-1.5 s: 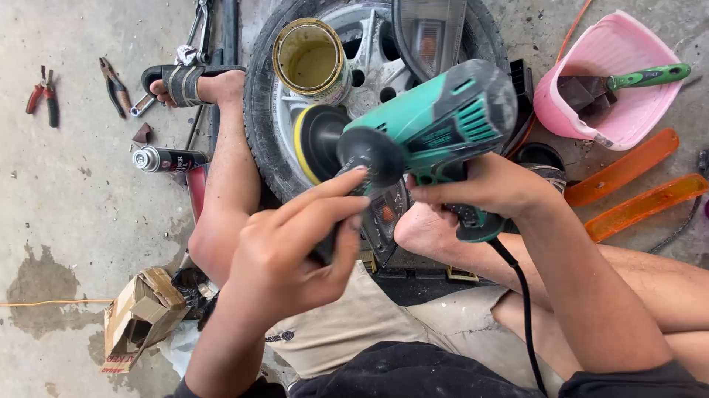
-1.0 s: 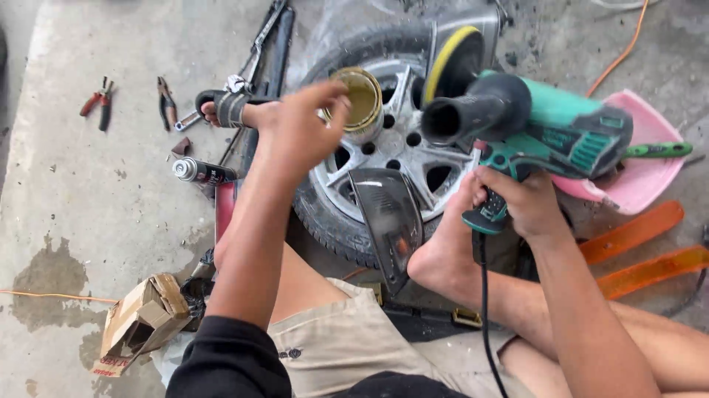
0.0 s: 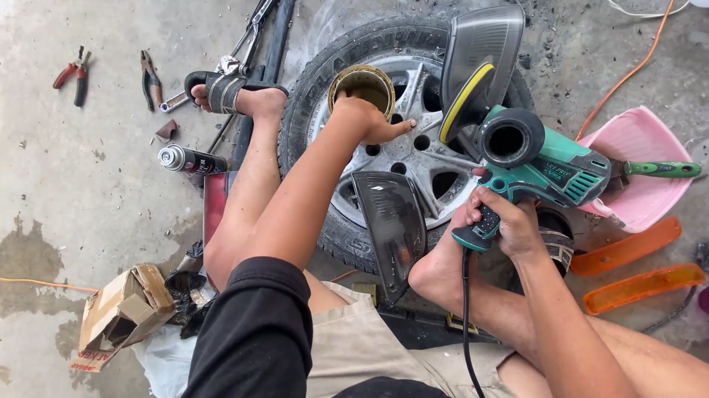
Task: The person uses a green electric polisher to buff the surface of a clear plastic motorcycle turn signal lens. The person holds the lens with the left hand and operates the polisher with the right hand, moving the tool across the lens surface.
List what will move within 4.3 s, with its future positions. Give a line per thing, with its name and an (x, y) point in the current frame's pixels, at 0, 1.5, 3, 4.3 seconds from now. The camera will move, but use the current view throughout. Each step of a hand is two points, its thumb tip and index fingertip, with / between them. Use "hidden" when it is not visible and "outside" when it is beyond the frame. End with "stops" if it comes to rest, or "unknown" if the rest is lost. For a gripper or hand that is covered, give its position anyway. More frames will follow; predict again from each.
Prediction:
left hand: (415, 126)/(375, 130) (382, 272)/(392, 244) (376, 146)/(367, 105) (390, 144)/(347, 132)
right hand: (475, 181)/(470, 196) (476, 189)/(473, 173) stops

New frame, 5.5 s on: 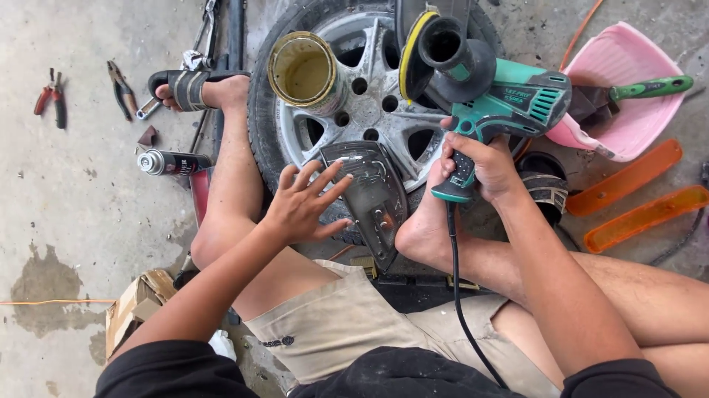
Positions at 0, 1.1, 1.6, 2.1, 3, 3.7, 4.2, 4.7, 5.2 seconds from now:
green electric polisher: (496, 94) (368, 186) (340, 124) (403, 112) (396, 235) (382, 212) (391, 210) (401, 194) (375, 189)
left hand: (350, 222)/(351, 177) (325, 259)/(330, 222) (286, 185)/(293, 162) (344, 150)/(356, 131) (345, 293)/(345, 255) (319, 265)/(317, 227) (326, 259)/(319, 218) (342, 244)/(340, 218) (313, 236)/(310, 214)
right hand: (443, 136)/(439, 122) (381, 214)/(403, 208) (351, 148)/(373, 150) (403, 128)/(420, 138) (403, 269)/(409, 251) (384, 247)/(400, 236) (392, 241)/(402, 250) (408, 231)/(415, 234) (414, 264)/(415, 209)

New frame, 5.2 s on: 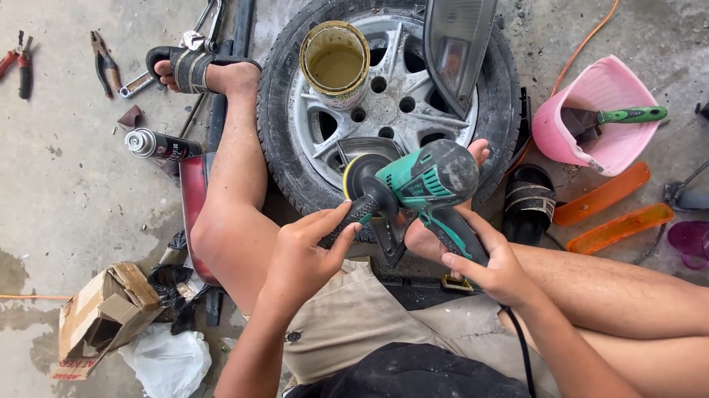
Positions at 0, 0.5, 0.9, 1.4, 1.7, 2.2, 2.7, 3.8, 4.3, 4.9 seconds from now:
green electric polisher: (414, 184) (423, 196) (428, 215) (420, 225) (418, 232) (421, 221) (411, 182) (411, 150) (421, 188) (424, 214)
left hand: (354, 225)/(352, 203) (370, 229)/(363, 211) (373, 249)/(368, 231) (370, 264)/(363, 249) (369, 276)/(361, 261) (375, 267)/(365, 252) (358, 224)/(349, 207) (357, 186)/(350, 169) (370, 229)/(362, 212) (376, 257)/(369, 244)
right hand: (443, 260)/(445, 207) (439, 262)/(447, 226) (444, 282)/(453, 244) (443, 284)/(454, 248) (442, 287)/(452, 248) (448, 279)/(458, 239) (433, 244)/(444, 203) (443, 210)/(450, 171) (446, 247)/(458, 208) (452, 275)/(464, 237)

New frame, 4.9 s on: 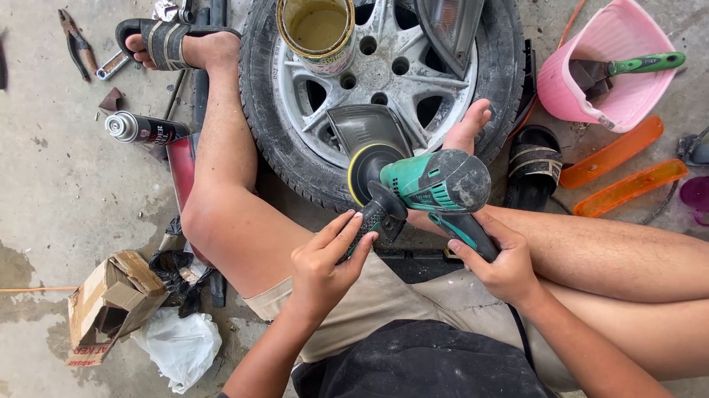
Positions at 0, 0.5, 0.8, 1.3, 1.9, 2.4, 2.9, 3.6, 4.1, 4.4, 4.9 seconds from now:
green electric polisher: (421, 185) (423, 184) (418, 171) (410, 125) (417, 157) (387, 108) (387, 119) (427, 139) (438, 139) (443, 150) (449, 155)
left hand: (372, 233)/(363, 219) (374, 233)/(366, 219) (369, 221)/(360, 207) (357, 171)/(350, 155) (362, 205)/(356, 187) (328, 163)/(317, 145) (332, 176)/(321, 159) (372, 176)/(366, 158) (385, 175)/(380, 156) (390, 185)/(387, 165) (390, 178)/(393, 160)
right hand: (453, 246)/(464, 206) (455, 242)/(465, 201) (449, 233)/(459, 194) (443, 190)/(454, 146) (446, 223)/(457, 178) (424, 174)/(430, 131) (427, 182)/(431, 138) (456, 202)/(465, 164) (457, 202)/(471, 164) (454, 216)/(471, 179) (452, 219)/(471, 186)

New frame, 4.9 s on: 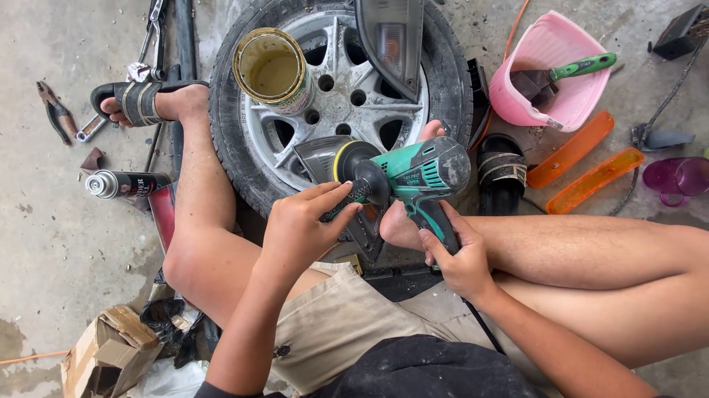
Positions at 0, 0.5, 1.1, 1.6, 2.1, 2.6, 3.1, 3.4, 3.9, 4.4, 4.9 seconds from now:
green electric polisher: (408, 175) (406, 168) (395, 154) (396, 159) (402, 164) (399, 157) (390, 157) (403, 167) (406, 166) (408, 169) (410, 170)
left hand: (354, 204)/(354, 186) (348, 196)/(349, 178) (338, 187)/(337, 167) (338, 187)/(336, 170) (346, 194)/(344, 177) (344, 186)/(341, 169) (337, 190)/(330, 174) (348, 203)/(343, 187) (353, 200)/(347, 184) stops
right hand: (423, 233)/(437, 200) (417, 229)/(432, 196) (410, 217)/(423, 178) (410, 218)/(424, 180) (418, 224)/(430, 189) (416, 219)/(428, 185) (413, 217)/(424, 179) (424, 231)/(434, 196) stops

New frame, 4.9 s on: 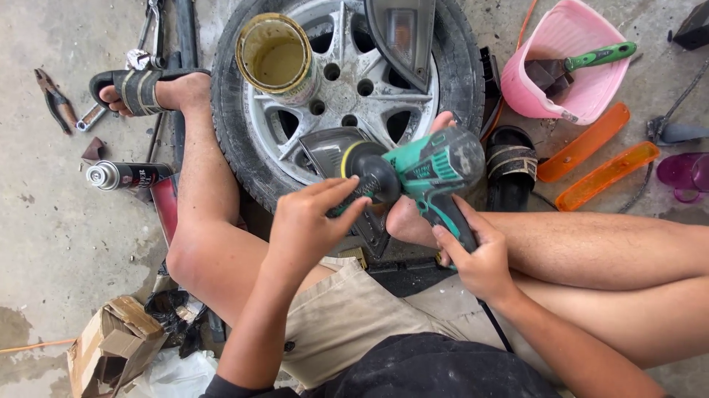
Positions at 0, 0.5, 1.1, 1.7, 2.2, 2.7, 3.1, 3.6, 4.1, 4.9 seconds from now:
green electric polisher: (422, 167) (418, 162) (405, 142) (382, 106) (361, 104) (347, 117) (341, 135) (354, 169) (373, 199) (382, 211)
left hand: (365, 199)/(360, 182) (359, 194)/(355, 177) (344, 178)/(340, 159) (320, 141)/(313, 127) (300, 149)/(294, 134) (288, 165)/(279, 150) (286, 193)/(275, 175) (307, 231)/(292, 211) (339, 264)/(317, 240) (345, 277)/(324, 256)
right hand: (438, 229)/(449, 195) (435, 224)/(446, 189) (427, 204)/(438, 169) (413, 156)/(413, 131) (399, 156)/(399, 128) (390, 169)/(390, 138) (388, 186)/(386, 153) (399, 218)/(400, 182) (421, 244)/(418, 209) (429, 257)/(426, 217)

